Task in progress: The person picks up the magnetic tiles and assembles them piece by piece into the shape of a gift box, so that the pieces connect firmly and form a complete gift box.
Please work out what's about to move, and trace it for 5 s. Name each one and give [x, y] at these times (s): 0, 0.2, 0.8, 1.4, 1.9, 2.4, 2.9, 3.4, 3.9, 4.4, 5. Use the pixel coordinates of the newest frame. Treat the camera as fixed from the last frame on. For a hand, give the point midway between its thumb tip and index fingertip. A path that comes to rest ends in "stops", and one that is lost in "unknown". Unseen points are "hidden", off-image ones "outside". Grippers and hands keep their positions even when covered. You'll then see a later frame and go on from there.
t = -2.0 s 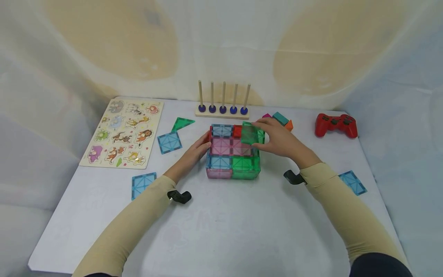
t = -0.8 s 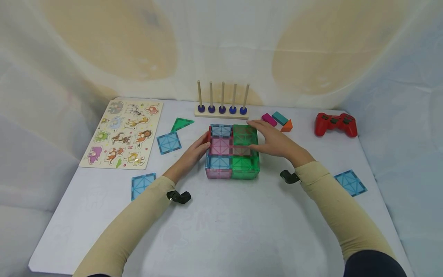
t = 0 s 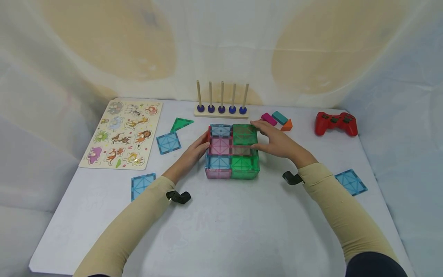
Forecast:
blue square magnetic tile: [168, 142] [168, 142] [168, 142] [170, 143] [170, 142] [170, 143] [181, 135] [205, 133] [220, 135] stops

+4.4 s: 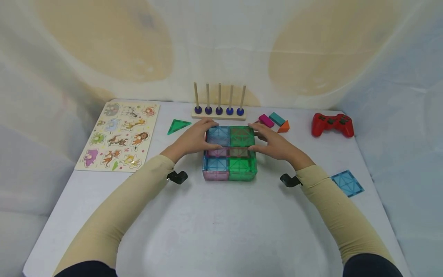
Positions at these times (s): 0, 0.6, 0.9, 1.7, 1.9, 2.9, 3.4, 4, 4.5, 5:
blue square magnetic tile: [347, 183] [347, 183] [347, 183] [346, 184] [346, 184] [297, 162] [296, 163] [295, 161] [277, 153] [254, 158]
left hand: [220, 136] [214, 135] stops

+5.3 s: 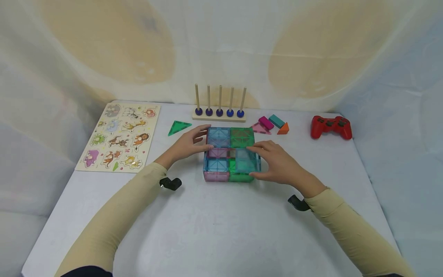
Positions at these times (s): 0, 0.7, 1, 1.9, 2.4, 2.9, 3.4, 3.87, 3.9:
left hand: [212, 136] [212, 136] [212, 136] [204, 139] [175, 153] [155, 170] [154, 187] [159, 188] [159, 188]

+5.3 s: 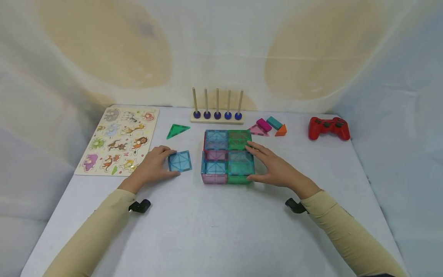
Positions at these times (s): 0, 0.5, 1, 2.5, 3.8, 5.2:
blue square magnetic tile: [179, 162] [180, 155] [199, 154] [215, 162] stops
left hand: [179, 161] [179, 157] [198, 155] [210, 154] [207, 150] [209, 141]

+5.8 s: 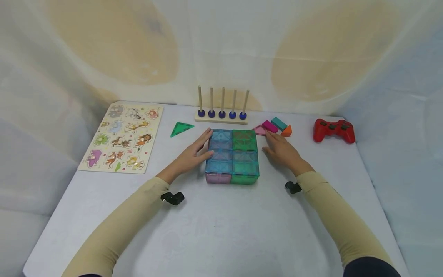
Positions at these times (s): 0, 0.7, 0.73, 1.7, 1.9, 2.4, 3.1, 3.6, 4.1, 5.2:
pink triangular magnetic tile: [262, 132] [269, 146] [269, 146] [273, 148] [275, 143] [254, 147] [244, 152] stops
right hand: [265, 142] [275, 150] [275, 149] [278, 147] [281, 142] [260, 146] [250, 153] [253, 155] [253, 157] [254, 163]

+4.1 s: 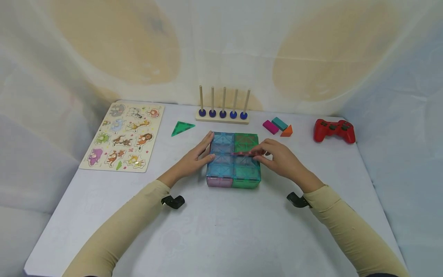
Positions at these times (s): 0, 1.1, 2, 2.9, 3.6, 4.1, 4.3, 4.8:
green triangular magnetic tile: [181, 127] [181, 127] [184, 127] [187, 128] [189, 131] [201, 132] [201, 129] [213, 145]
left hand: [215, 144] [196, 134] [181, 128] [186, 127] [186, 131] [198, 130] [198, 128] [209, 143]

